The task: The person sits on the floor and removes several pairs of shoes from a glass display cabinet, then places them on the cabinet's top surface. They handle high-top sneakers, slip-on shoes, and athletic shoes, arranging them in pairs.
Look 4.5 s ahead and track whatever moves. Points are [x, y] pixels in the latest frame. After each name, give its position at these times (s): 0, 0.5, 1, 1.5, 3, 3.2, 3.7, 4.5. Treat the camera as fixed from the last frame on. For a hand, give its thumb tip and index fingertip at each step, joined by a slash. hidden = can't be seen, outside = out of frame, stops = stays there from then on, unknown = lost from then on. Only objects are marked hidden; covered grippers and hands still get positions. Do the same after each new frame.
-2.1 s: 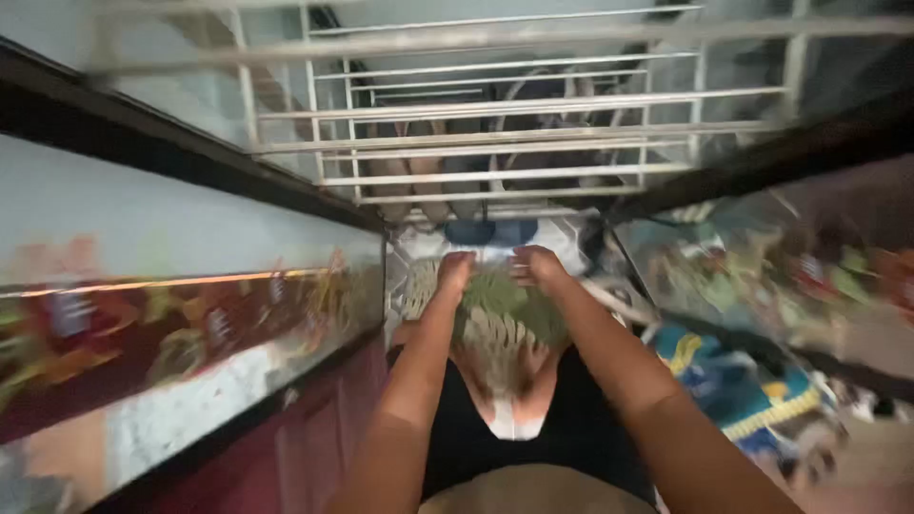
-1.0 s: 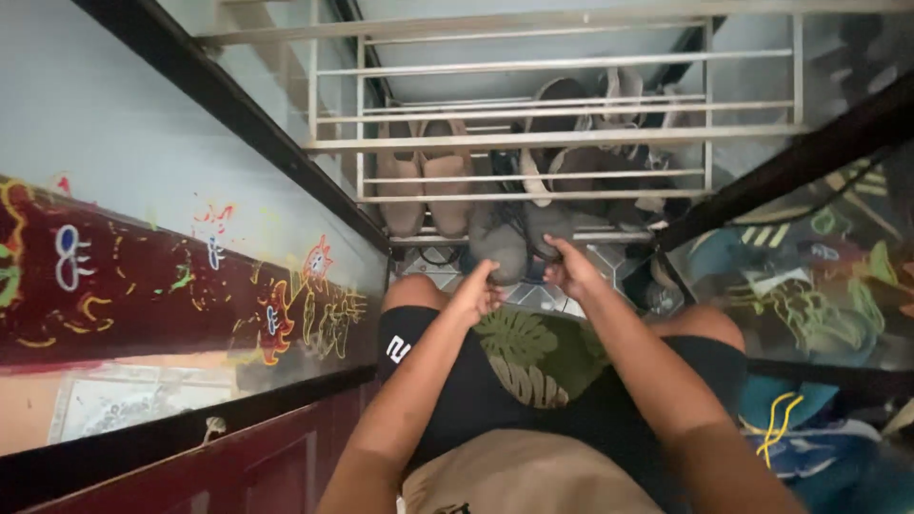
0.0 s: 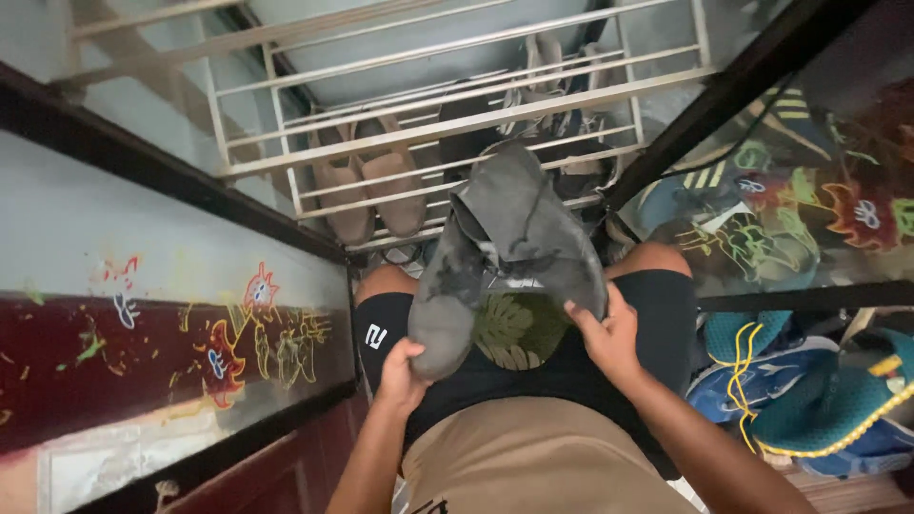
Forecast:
gray lace-up ankle boot: [448, 293] [458, 275] [459, 249] [485, 235] [484, 242] [448, 251] [443, 256] [639, 345]
gray lace-up ankle boot: [540, 228] [542, 221] [554, 216] [549, 169] [551, 173] [540, 169] [529, 145] [728, 342]
left hand: [421, 341]/[439, 336] [417, 334]/[444, 322] [439, 320]/[454, 312] [471, 329]/[474, 313] [473, 284]/[477, 258] [434, 285]/[447, 257] [421, 272]/[453, 256] [565, 336]/[589, 344]
right hand: [572, 303]/[582, 288] [604, 304]/[614, 270] [569, 275]/[567, 266] [551, 201]/[542, 198] [495, 285]/[510, 240] [536, 214]/[572, 198] [515, 186]/[564, 139] [642, 389]/[660, 372]

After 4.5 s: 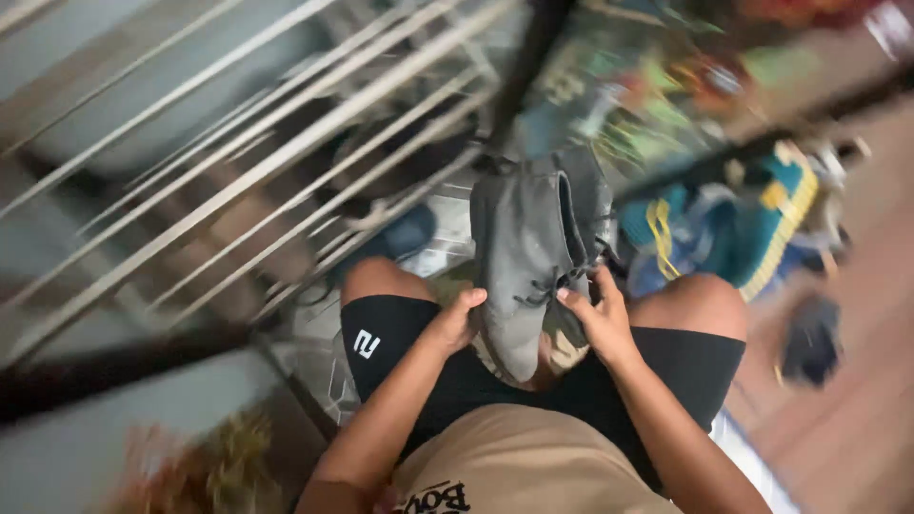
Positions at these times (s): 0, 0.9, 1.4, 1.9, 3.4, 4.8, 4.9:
gray lace-up ankle boot: [517, 264] [754, 319] [687, 334] [704, 297] hidden hidden hidden
gray lace-up ankle boot: [590, 211] [758, 347] hidden hidden hidden hidden hidden
black shoe with white sole: [299, 173] [299, 173] [299, 173] [299, 173] [392, 250] [366, 248] [366, 248]
black shoe with white sole: hidden hidden hidden [369, 139] [448, 245] [450, 255] [450, 255]
gray and white high-top sneaker: [315, 100] [315, 100] [315, 100] [315, 100] [315, 100] [359, 177] [362, 191]
gray and white high-top sneaker: [365, 81] [365, 81] [365, 81] [365, 81] [365, 81] [417, 141] [425, 157]
left hand: [477, 294]/[510, 285] [712, 307]/[706, 308] [639, 334]/[638, 327] [418, 184]/[417, 177] [467, 306]/[441, 278] [405, 230]/[403, 234] [406, 244]/[403, 245]
right hand: [563, 293]/[571, 269] [711, 351]/[728, 364] [648, 354]/[650, 358] [469, 184]/[463, 164] [466, 258]/[468, 250] [456, 204]/[450, 207] [470, 214]/[462, 216]

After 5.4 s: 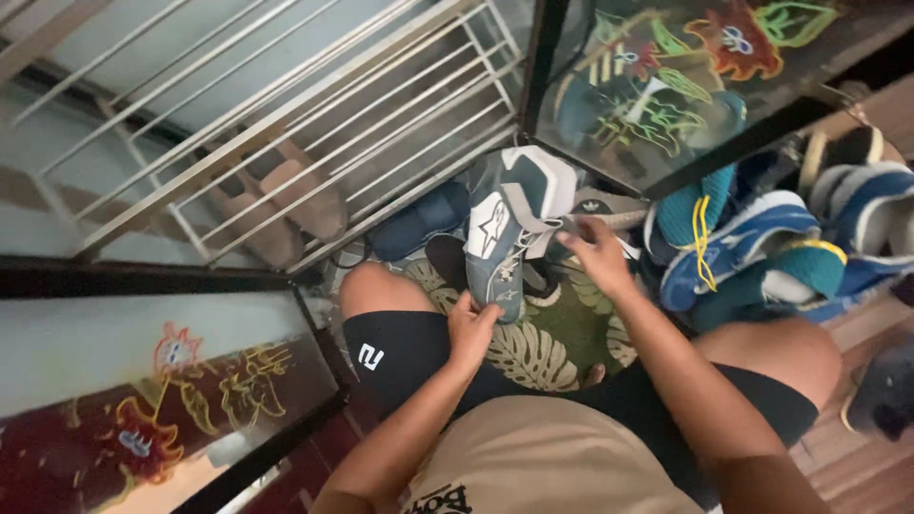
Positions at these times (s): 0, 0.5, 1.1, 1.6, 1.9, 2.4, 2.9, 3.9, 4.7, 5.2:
gray and white high-top sneaker: [511, 228] [585, 244] [623, 280] [640, 276] [609, 250] [571, 243] [561, 239] [529, 235] [582, 240] [594, 262]
gray and white high-top sneaker: [513, 160] [520, 180] stops
left hand: [497, 308]/[488, 310] [518, 320]/[488, 254] [520, 291]/[512, 233] [505, 268]/[497, 193] [526, 280]/[476, 183] [496, 239]/[482, 173] [495, 235]/[475, 180] [497, 232]/[457, 162] [508, 271]/[445, 215] [459, 229]/[490, 218]
right hand: [562, 238]/[576, 219] [575, 249]/[595, 210] [583, 273]/[607, 212] [555, 295]/[594, 245] [554, 278]/[556, 237] [554, 216]/[552, 195] [543, 241]/[522, 213] [533, 264]/[513, 240] [545, 269]/[558, 252] [559, 268]/[575, 253]

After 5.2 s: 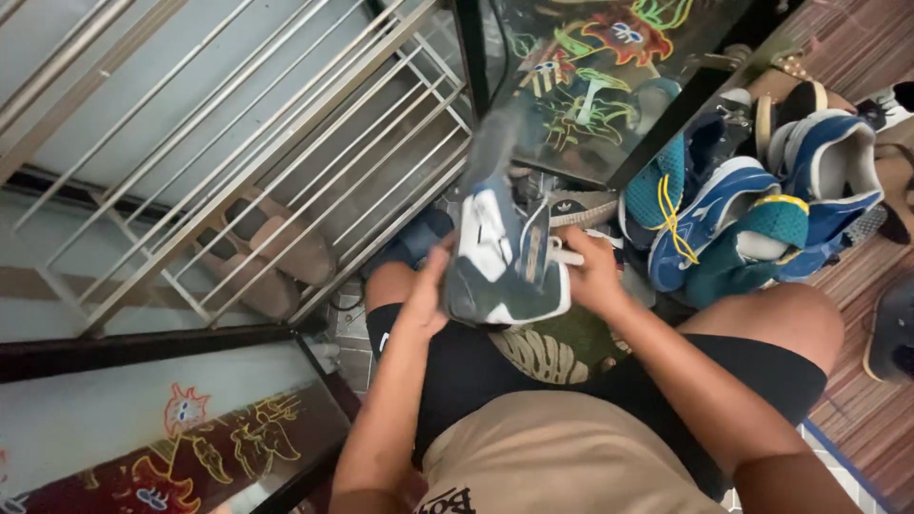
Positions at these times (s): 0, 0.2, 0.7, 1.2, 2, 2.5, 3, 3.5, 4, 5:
gray and white high-top sneaker: [500, 236] [497, 235] [517, 245] [528, 236] [486, 231] [506, 229] [522, 237] [553, 253] [557, 251] [518, 250]
left hand: [438, 249]/[468, 232] [485, 287]/[480, 253] [489, 259]/[501, 253] [482, 269]/[493, 240] [444, 266]/[485, 254] [461, 264]/[500, 249] [472, 259]/[502, 258] [516, 283]/[507, 243] [508, 296]/[491, 262] [464, 237]/[481, 265]
right hand: [543, 260]/[553, 242] [554, 258]/[564, 248] [578, 276]/[572, 256] [608, 290]/[609, 278] [561, 226]/[571, 197] [533, 188]/[550, 171] [540, 180]/[560, 175] [553, 205]/[553, 184] [605, 213]/[581, 182] [568, 228]/[547, 234]

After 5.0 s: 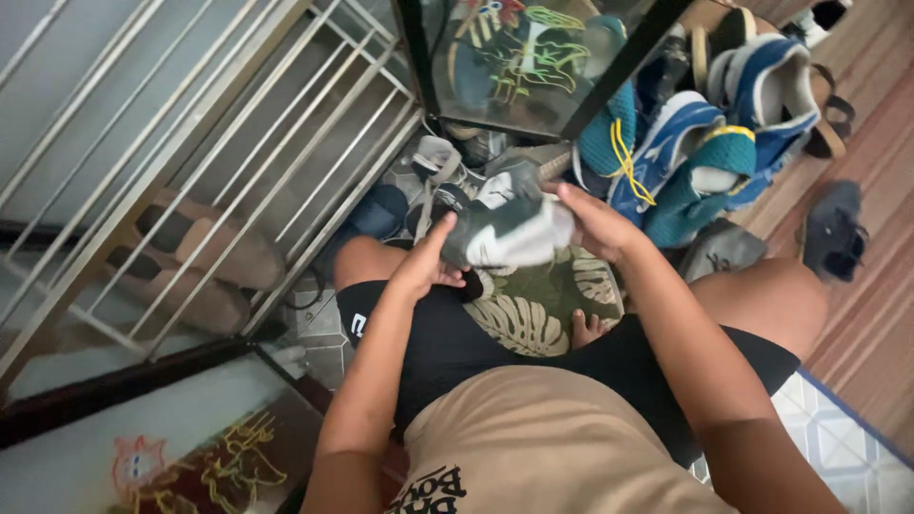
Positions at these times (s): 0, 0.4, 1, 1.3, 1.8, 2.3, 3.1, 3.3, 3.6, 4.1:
gray and white high-top sneaker: [511, 221] [517, 222] [601, 232] [612, 244] [643, 247] [605, 234] stops
gray and white high-top sneaker: [443, 168] [443, 168] [443, 168] [443, 168] [480, 191] [446, 186] [439, 240] [449, 232] [443, 230] [429, 216]
left hand: [450, 217]/[471, 242] [449, 204]/[472, 238] [544, 228]/[522, 226] [528, 206]/[508, 197] [438, 194]/[438, 186] [444, 213]/[434, 206] [434, 256]/[428, 254] [439, 243]/[436, 237] [436, 234]/[434, 231] [424, 205]/[423, 208]
right hand: [557, 190]/[534, 199] [563, 217]/[561, 219] [629, 241]/[634, 255] [630, 250]/[644, 254] [592, 241]/[604, 236] [500, 240]/[498, 164] [449, 153]/[452, 155] [443, 155]/[445, 154] [438, 153]/[439, 150] [454, 156]/[453, 165]

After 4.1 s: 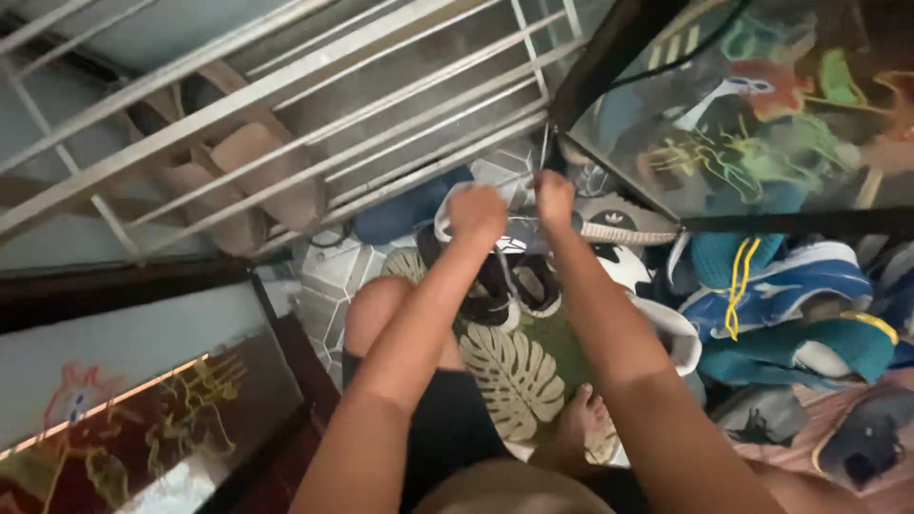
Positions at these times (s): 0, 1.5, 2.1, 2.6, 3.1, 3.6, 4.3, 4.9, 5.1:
gray and white high-top sneaker: [500, 221] [485, 201] [475, 215] [520, 268] [517, 294] [521, 311] [535, 313] [538, 357] [563, 398]
left hand: [495, 205]/[490, 207] [559, 115]/[561, 108] [558, 146]/[547, 144] [489, 234]/[478, 236] [475, 273]/[464, 272] [488, 318]/[469, 302] [508, 318]/[492, 298] [499, 324]/[490, 311] [515, 346]/[509, 325]
right hand: [540, 178]/[532, 184] [569, 132]/[567, 132] [569, 194]/[572, 182] [511, 314]/[518, 305] [519, 338]/[517, 328] [529, 322]/[530, 305] [510, 307]/[508, 283] [567, 364]/[582, 297] [543, 384]/[546, 312]

